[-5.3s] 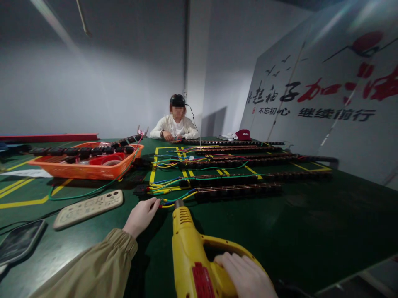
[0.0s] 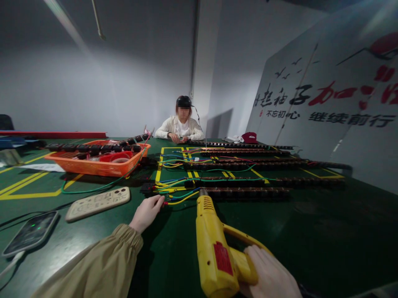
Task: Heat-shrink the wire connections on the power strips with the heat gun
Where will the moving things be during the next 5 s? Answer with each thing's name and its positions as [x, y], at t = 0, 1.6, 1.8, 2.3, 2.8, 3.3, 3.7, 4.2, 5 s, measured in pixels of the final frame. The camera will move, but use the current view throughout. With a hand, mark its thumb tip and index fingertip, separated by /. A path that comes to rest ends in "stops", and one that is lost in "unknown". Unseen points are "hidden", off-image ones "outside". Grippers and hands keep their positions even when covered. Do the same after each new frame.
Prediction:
yellow heat gun: [216, 243] [178, 262] [188, 257] [209, 250] [215, 240] [202, 252] [181, 265] [174, 264] [206, 245]
right hand: [238, 274]/[245, 266] [208, 295]/[212, 276] [216, 291]/[222, 279] [234, 278]/[241, 270] [238, 267]/[245, 263] [225, 282]/[233, 272] outside/[212, 285] outside/[195, 263] [230, 280]/[231, 255]

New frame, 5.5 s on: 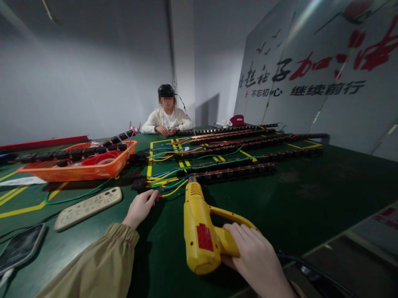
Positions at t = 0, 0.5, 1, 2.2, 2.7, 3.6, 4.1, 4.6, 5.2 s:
yellow heat gun: [201, 227] [191, 243] [172, 254] [205, 229] [206, 222] [179, 252] [189, 244] [202, 230] [205, 223]
right hand: [227, 250]/[223, 230] [219, 266]/[214, 245] [190, 288]/[199, 255] [228, 247]/[226, 229] [228, 240]/[227, 226] [203, 272]/[204, 251] [218, 265]/[210, 244] [229, 250]/[223, 232] [227, 241]/[226, 227]

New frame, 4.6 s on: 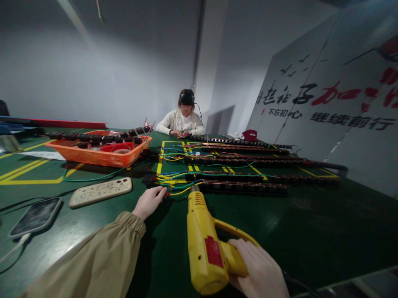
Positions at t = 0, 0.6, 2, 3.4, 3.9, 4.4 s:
yellow heat gun: [206, 238] [211, 231] [189, 250] [207, 236] [187, 253] [183, 255]
left hand: [167, 188]/[165, 199] [166, 189]/[165, 198] [166, 188]/[164, 197] [168, 193]/[169, 187] [168, 194]/[170, 192] [167, 191]/[167, 193]
right hand: [233, 265]/[229, 245] [232, 255]/[233, 240] [211, 280]/[213, 257] [223, 262]/[229, 242] [205, 289]/[214, 258] outside/[210, 258]

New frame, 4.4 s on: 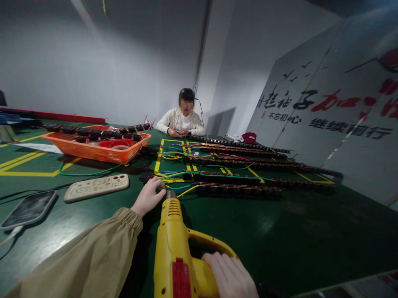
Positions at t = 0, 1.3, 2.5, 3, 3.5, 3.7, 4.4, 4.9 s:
yellow heat gun: [177, 253] [174, 244] [198, 236] [187, 243] [169, 243] [176, 245] [202, 238] [199, 238]
right hand: outside/[204, 257] [187, 271]/[197, 248] [221, 263]/[218, 244] [211, 270]/[205, 248] [187, 275]/[192, 252] [195, 272]/[200, 251] [221, 264]/[221, 245] [225, 269]/[217, 244]

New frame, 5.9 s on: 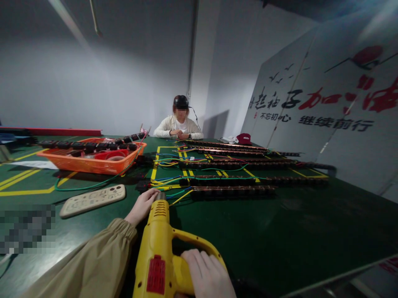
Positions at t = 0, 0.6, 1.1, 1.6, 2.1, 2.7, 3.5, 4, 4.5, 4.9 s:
yellow heat gun: [159, 252] [175, 246] [193, 239] [195, 231] [187, 242] [166, 251] [186, 243] [190, 239] [174, 246] [167, 248]
right hand: [171, 288]/[182, 256] [191, 285]/[189, 246] [223, 269]/[207, 238] [219, 261]/[208, 233] [203, 276]/[200, 244] [181, 291]/[181, 251] [205, 273]/[199, 242] [208, 271]/[204, 241] [190, 287]/[189, 247] [185, 287]/[182, 250]

